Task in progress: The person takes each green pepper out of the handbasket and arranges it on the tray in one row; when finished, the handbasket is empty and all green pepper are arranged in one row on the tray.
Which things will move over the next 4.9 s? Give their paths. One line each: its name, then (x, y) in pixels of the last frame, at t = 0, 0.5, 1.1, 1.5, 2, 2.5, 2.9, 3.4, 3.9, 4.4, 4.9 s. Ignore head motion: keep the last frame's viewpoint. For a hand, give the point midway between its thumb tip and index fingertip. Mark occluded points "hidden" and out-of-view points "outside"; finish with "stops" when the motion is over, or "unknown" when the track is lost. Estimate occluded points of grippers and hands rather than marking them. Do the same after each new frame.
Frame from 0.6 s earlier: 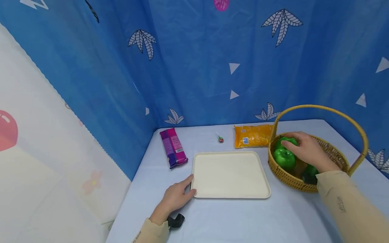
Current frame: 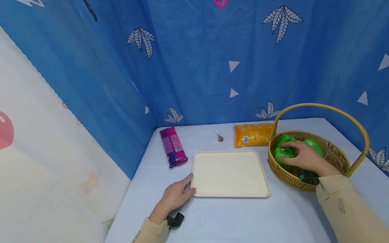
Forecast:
green bell pepper: (284, 157) (284, 157) (286, 149) (274, 142) (220, 151) (201, 153) (199, 154) stops
right hand: (281, 154) (282, 154) (283, 146) (270, 139) (216, 149) (197, 151) (195, 153) (194, 150) (218, 140) (279, 130) (283, 139)

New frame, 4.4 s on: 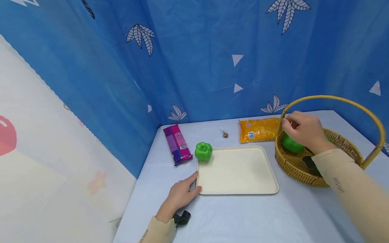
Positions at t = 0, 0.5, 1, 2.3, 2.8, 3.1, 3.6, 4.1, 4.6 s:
green bell pepper: (293, 142) (293, 142) (292, 142) (289, 141) (289, 141) (290, 142) (292, 140) (297, 132) (246, 144)
right hand: (287, 126) (291, 134) (289, 139) (299, 132) (289, 135) (290, 135) (292, 133) (296, 126) (245, 139)

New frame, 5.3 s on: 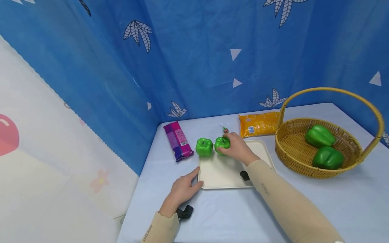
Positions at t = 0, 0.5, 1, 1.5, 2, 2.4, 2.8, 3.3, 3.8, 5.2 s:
green bell pepper: (320, 136) (320, 136) (320, 136) (320, 136) (320, 136) (314, 137) (309, 137) (304, 137) (299, 137) (294, 137)
right hand: (220, 143) (219, 143) (220, 142) (242, 127) (298, 120) (311, 124) (310, 130) (293, 130) (293, 128) (289, 130)

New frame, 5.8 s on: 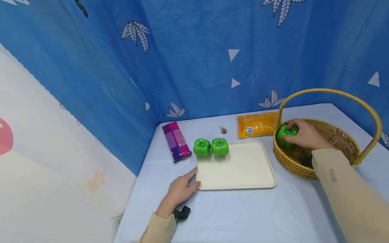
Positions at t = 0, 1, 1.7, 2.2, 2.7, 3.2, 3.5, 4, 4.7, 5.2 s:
green bell pepper: (287, 136) (267, 133) (238, 145) stops
dark green bell pepper: hidden hidden (325, 159) (325, 159) (325, 159) (325, 159) (325, 159) (325, 159) (314, 154) (307, 151)
right hand: (286, 133) (265, 131) (237, 146) (237, 146) (235, 145) (234, 142) (248, 135) (298, 133) (314, 148) (304, 135)

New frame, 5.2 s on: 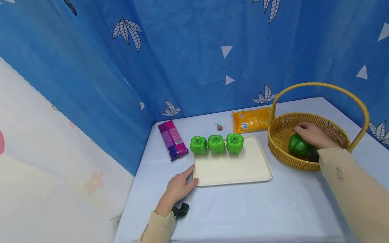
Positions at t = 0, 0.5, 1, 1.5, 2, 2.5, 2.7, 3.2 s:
dark green bell pepper: (300, 144) (298, 145) (301, 141) (295, 140) (292, 137) (294, 132) (294, 132) hidden

